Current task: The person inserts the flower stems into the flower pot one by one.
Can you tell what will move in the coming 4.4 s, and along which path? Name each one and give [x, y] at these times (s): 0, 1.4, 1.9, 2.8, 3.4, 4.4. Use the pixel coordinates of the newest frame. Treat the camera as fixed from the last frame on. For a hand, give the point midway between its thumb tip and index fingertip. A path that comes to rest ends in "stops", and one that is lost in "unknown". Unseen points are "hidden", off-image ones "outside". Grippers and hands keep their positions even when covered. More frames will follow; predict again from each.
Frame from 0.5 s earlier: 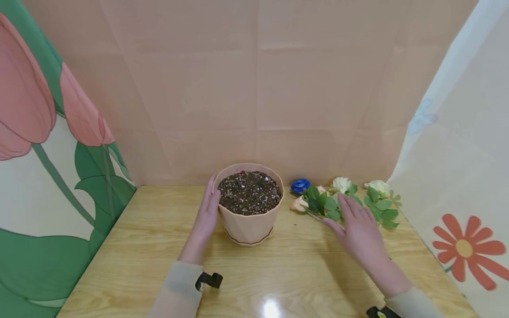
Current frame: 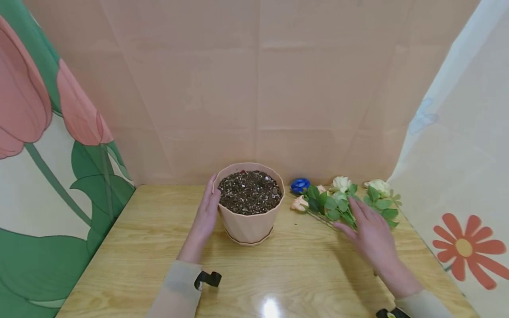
blue rose: [315, 201] [316, 201] [316, 203] [326, 196] [333, 177] [319, 133]
right hand: [352, 210] [339, 221] [338, 224] [342, 217] [340, 202] [319, 161]

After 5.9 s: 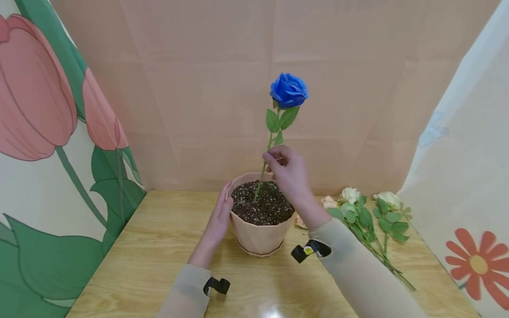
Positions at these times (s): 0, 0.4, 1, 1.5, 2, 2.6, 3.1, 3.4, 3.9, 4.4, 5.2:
blue rose: [274, 131] [264, 136] [256, 144] [256, 148] stops
right hand: [273, 155] [264, 159] [260, 168] [260, 173] [262, 176] [260, 176] [260, 175] [259, 174] [264, 172] [273, 172] [307, 180]

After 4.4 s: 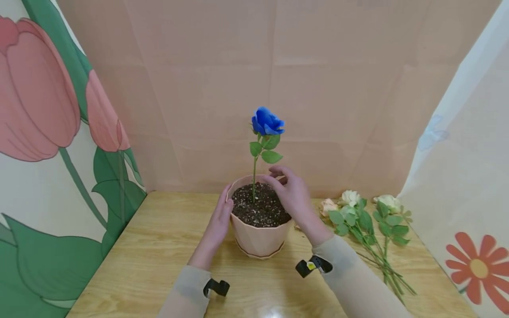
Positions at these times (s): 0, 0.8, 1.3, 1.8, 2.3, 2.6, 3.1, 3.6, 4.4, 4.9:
right hand: [275, 173] [308, 181] [335, 194] [349, 210] [356, 224] [365, 227] [367, 234] [371, 240] [371, 242] [373, 238]

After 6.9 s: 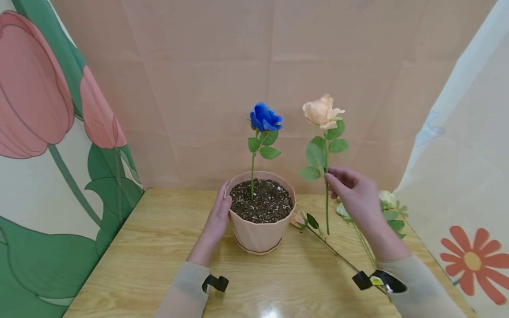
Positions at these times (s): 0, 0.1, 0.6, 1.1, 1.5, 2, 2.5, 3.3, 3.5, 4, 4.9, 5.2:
large peach rose with leafy green stem: [326, 155] [323, 148] [306, 135] [291, 128] [276, 135] [266, 141] [262, 146] [261, 150] [260, 151] [255, 154] [260, 152] [260, 152]
right hand: [335, 174] [331, 169] [311, 156] [295, 151] [282, 154] [274, 158] [271, 163] [269, 168] [268, 171] [264, 173] [270, 169] [270, 167]

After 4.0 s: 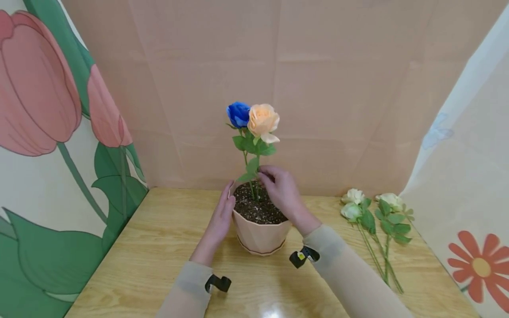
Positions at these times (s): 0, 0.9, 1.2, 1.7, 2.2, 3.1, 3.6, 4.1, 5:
right hand: [267, 173] [273, 169] [274, 167] [277, 166] [287, 169] [323, 195] [334, 213] [340, 227] [342, 242]

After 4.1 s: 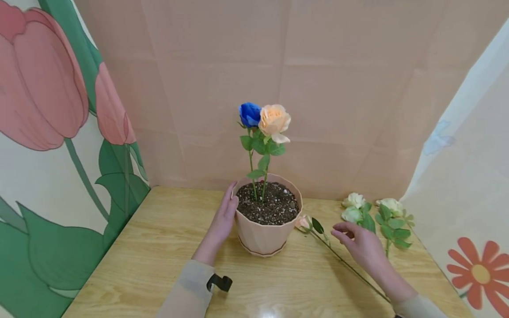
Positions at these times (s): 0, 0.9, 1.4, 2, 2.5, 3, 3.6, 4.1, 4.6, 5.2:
small peach rose with dark stem: [329, 247] [329, 247] [329, 247] [330, 249] [331, 249] [331, 244] [335, 224] [339, 199] [336, 175] [329, 148]
right hand: [342, 229] [343, 244] [344, 249] [342, 252] [341, 254] [342, 248] [344, 228] [348, 207] [342, 187] [332, 160]

